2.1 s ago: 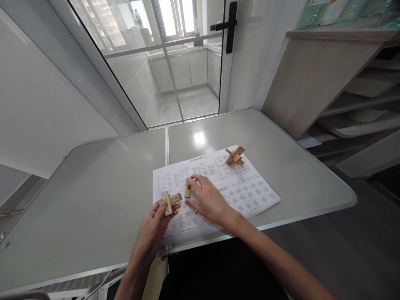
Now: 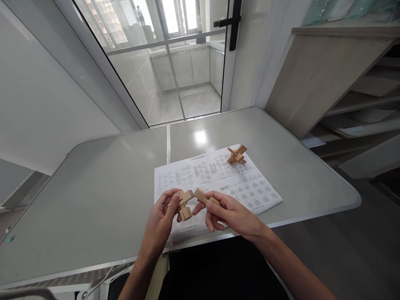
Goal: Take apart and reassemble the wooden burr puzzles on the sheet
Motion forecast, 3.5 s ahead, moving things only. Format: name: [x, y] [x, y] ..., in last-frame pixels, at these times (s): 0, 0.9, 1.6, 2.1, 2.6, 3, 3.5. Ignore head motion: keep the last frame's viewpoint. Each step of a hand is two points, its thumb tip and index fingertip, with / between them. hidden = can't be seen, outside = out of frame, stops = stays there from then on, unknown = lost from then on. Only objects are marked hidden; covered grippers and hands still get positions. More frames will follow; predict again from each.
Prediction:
light wooden burr puzzle: [184, 205] [197, 211] [205, 208] [199, 207] [205, 208] [250, 172] [249, 175]
left hand: [181, 193]/[183, 193] [193, 198]/[196, 196] [212, 220]/[207, 191] [208, 223]/[199, 194] [210, 229]/[201, 191] [178, 211]/[177, 200] [172, 212]/[173, 205]
right hand: [205, 202]/[197, 204] [202, 204]/[201, 207] [208, 203]/[197, 213] [209, 202]/[202, 199] [214, 200]/[218, 223] [252, 172]/[251, 182] [234, 184]/[235, 193]

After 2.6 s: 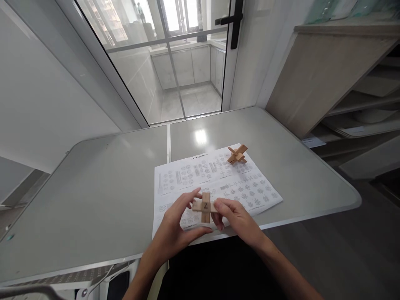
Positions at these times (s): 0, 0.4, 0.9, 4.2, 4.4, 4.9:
light wooden burr puzzle: [205, 208] [250, 171] stops
smartphone: [119, 287] hidden hidden outside outside outside
left hand: [210, 228]/[202, 190] [178, 210]/[177, 199] [172, 211]/[173, 204] outside outside outside
right hand: [214, 200]/[219, 223] [253, 171]/[252, 181] [235, 184]/[236, 193] [218, 206]/[218, 211] stops

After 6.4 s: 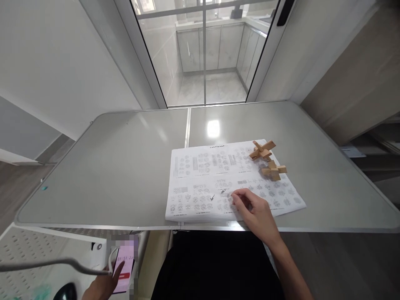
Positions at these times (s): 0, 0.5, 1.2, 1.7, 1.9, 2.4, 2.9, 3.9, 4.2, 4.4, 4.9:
brown wooden cross puzzle: [262, 151] [262, 151] [249, 145] [209, 146] [209, 146] [211, 149] [209, 149] [208, 150] [207, 150] [207, 150] [209, 148]
brown notched wooden slat: hidden hidden hidden hidden hidden [213, 150] [211, 148] [208, 138] [189, 132] [181, 141] [180, 148]
right hand: [233, 195]/[231, 201] [269, 158]/[270, 155] [253, 135]/[254, 141] [219, 143]/[217, 142] [218, 146]/[217, 143] [219, 149]/[217, 149] [220, 148]/[223, 150] [218, 149]/[219, 151] [218, 149]/[220, 151] [218, 149]/[219, 152] [219, 146]/[220, 149]

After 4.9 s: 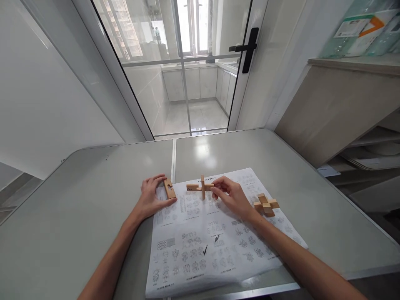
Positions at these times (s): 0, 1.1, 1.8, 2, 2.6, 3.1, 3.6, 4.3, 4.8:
brown wooden cross puzzle: [201, 187] [192, 202] [192, 201] [196, 200] [198, 198] [203, 187] [198, 189] [187, 198] [183, 193]
brown notched wooden slat: [169, 189] [159, 202] stops
brown slotted wooden slat: [203, 187] [193, 203] [192, 202] [191, 202] [186, 201] [176, 190] [177, 191] [178, 201] [176, 198]
left hand: [175, 198]/[168, 179] [194, 211]/[190, 185] [192, 210]/[188, 184] [192, 212]/[190, 186] [187, 210]/[186, 185] [181, 197]/[175, 178] [182, 196]/[177, 181] [191, 210]/[189, 188] [186, 198]/[184, 183]
right hand: [211, 187]/[213, 188] [202, 199]/[206, 200] [204, 198]/[207, 198] [206, 196]/[209, 197] [209, 192]/[212, 195] [211, 185]/[214, 188] [206, 194]/[205, 189] [204, 212]/[193, 209] [207, 207]/[201, 208]

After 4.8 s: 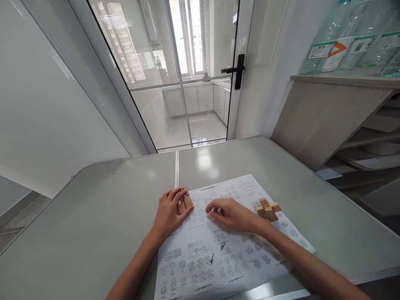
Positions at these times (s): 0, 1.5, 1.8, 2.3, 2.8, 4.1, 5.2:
light wooden burr puzzle: [267, 210] [194, 206] [196, 208] [193, 204] [194, 205] [197, 211] [192, 207]
brown wooden cross puzzle: [188, 201] [181, 195] stops
brown slotted wooden slat: [181, 205] [172, 200] stops
left hand: [191, 206]/[188, 192] [187, 208]/[198, 195] [192, 210]/[202, 199] [195, 212]/[194, 194] [198, 214]/[194, 195] [205, 222]/[195, 200] [194, 206]/[196, 206]
right hand: [212, 213]/[206, 215] [197, 213]/[195, 195] [197, 215]/[195, 197] [200, 206]/[204, 212] [199, 208]/[204, 214] [204, 216]/[201, 214] [198, 218]/[199, 207]

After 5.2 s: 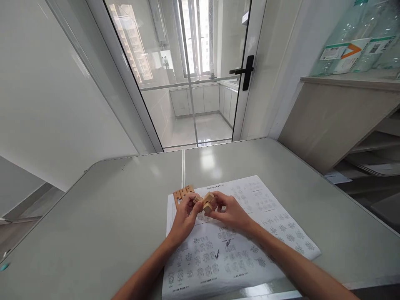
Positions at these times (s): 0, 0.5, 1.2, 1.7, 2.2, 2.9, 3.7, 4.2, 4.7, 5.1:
light wooden burr puzzle: [200, 203] [194, 196] [209, 210] [203, 201] [205, 212] [207, 214] [206, 203] [206, 198] [205, 198] [199, 200]
light notched wooden piece: [210, 203] [214, 202] [217, 202] [219, 201] [219, 203] [221, 203] [219, 200] [218, 198] [215, 197] [209, 194]
light notched wooden piece: hidden hidden [213, 211] [215, 203] [213, 202] [213, 202] [212, 202] [212, 198] [210, 197] [204, 197]
brown wooden cross puzzle: [190, 190] [190, 190] [190, 190] [190, 190] [190, 190] [193, 196] [194, 196] [195, 199] [194, 199] [194, 202]
brown slotted wooden slat: [183, 193] [183, 193] [183, 193] [183, 193] [183, 193] [186, 197] [189, 201] [191, 203] [191, 202] hidden
left hand: [202, 202]/[203, 202] [190, 192]/[194, 194] [209, 208]/[208, 211] [198, 199]/[198, 204] [204, 205]/[203, 205] [201, 203]/[198, 193] [200, 203]/[192, 187] [199, 205]/[195, 188] [199, 206]/[195, 189] [201, 212]/[198, 189]
right hand: [205, 213]/[206, 203] [208, 210]/[207, 197] [211, 198]/[210, 201] [218, 190]/[217, 189] [218, 187]/[217, 190] [217, 189]/[216, 191] [208, 212]/[202, 195] [210, 208]/[209, 188] [210, 206]/[209, 191] [212, 206]/[206, 197]

